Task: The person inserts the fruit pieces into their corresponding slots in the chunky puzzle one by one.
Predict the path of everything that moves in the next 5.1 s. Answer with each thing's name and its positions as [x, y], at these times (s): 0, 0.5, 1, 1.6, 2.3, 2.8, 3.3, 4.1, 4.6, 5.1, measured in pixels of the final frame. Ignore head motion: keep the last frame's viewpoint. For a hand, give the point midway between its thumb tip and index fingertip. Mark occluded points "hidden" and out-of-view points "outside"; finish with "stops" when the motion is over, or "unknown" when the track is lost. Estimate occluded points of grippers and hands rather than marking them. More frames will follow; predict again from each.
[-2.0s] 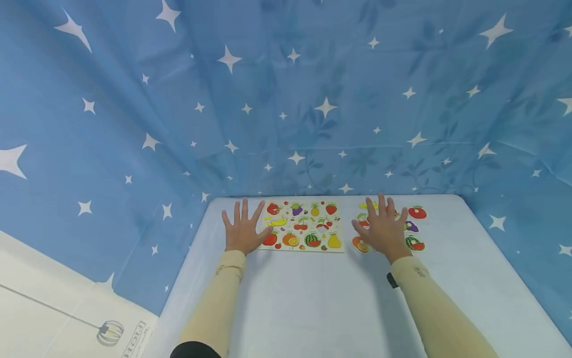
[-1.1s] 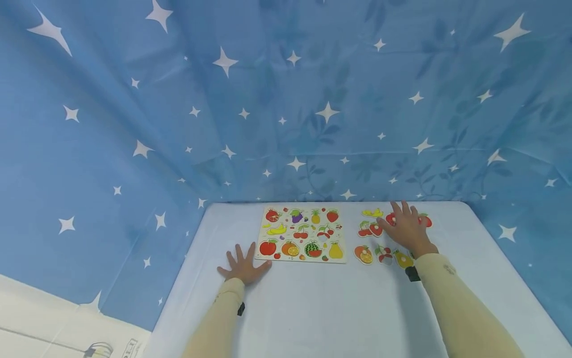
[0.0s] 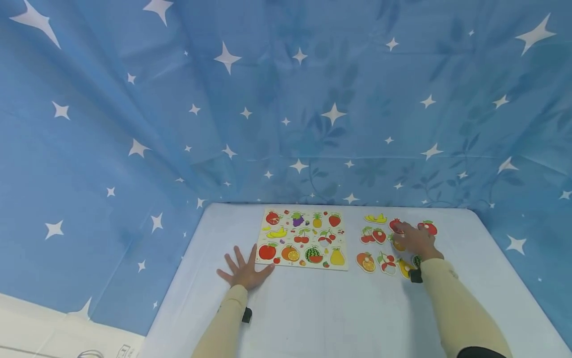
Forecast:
red pomegranate puzzle piece: [396, 225] [396, 225] [395, 224] [393, 226] [377, 221] [354, 217] [324, 214] [280, 214] [271, 216] [270, 215]
right hand: [401, 232] [393, 233] [394, 232] [397, 229] [381, 230] [356, 225] [325, 222] [280, 223] [273, 224] [270, 224]

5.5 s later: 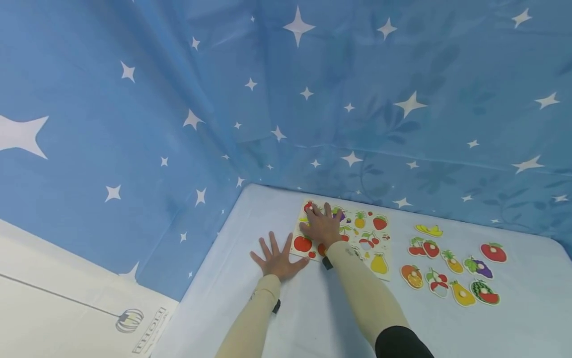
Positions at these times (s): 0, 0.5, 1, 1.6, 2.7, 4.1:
right hand: [309, 217] [309, 218] [318, 213] [355, 214] [448, 244] [471, 271]

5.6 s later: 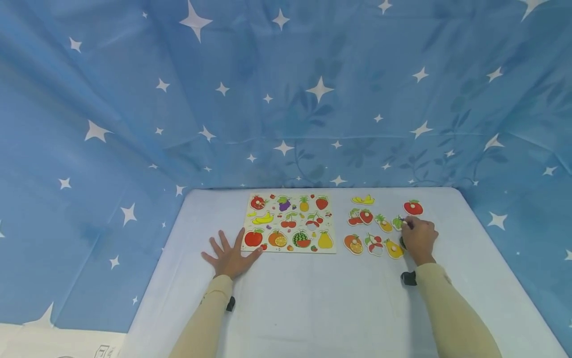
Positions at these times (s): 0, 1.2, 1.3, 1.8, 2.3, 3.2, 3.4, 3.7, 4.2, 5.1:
purple eggplant puzzle piece: [403, 224] [343, 210] [334, 209] [299, 204] [284, 201] stops
right hand: [411, 223] [349, 209] [342, 207] [308, 201] [293, 200] [289, 200] [288, 201] [288, 202] [287, 202] [313, 184]

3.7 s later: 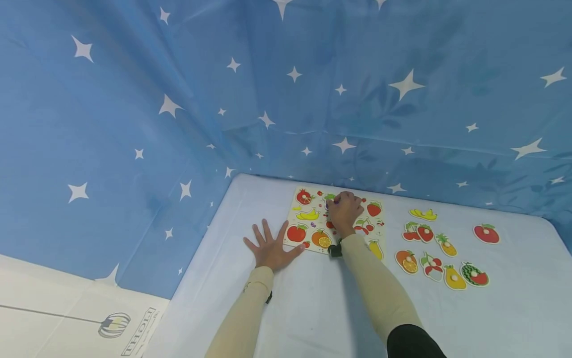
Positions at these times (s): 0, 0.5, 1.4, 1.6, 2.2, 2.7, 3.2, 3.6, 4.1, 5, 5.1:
right hand: [337, 202] [336, 203] [369, 188] [380, 191] [417, 205] [448, 221] [454, 238] [453, 243] [453, 242] [452, 235] [450, 235]

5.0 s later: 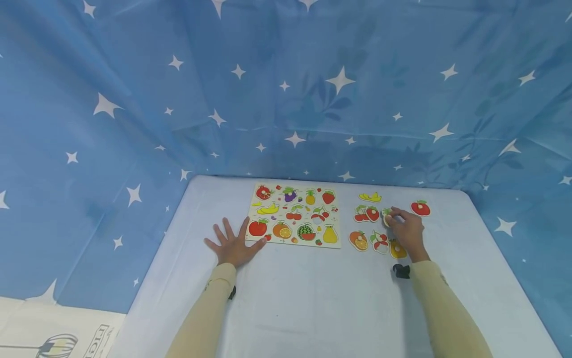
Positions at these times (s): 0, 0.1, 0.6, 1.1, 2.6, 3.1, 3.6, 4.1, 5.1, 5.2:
yellow pineapple puzzle piece: [388, 218] [387, 217] [373, 212] [356, 205] [310, 196] stops
right hand: [394, 214] [392, 214] [379, 209] [360, 204] [314, 195] [312, 196] [312, 196] [315, 195] [364, 200] [368, 202]

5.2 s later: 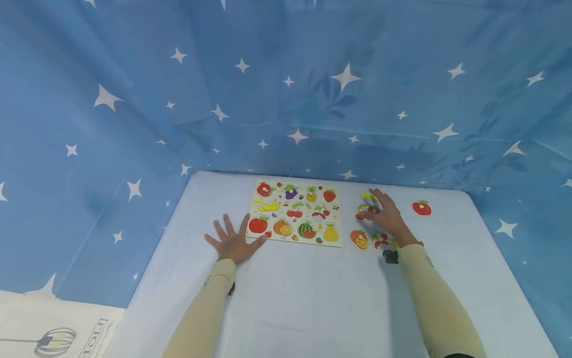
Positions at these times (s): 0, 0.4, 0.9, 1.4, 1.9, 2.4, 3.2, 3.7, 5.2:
red strawberry puzzle piece: [374, 212] [374, 212] [374, 212] [374, 214] [374, 216] [374, 215] [365, 209] [354, 205] [329, 195]
right hand: [370, 202] [379, 206] [380, 210] [379, 215] [379, 216] [379, 214] [372, 208] [360, 203] [333, 194]

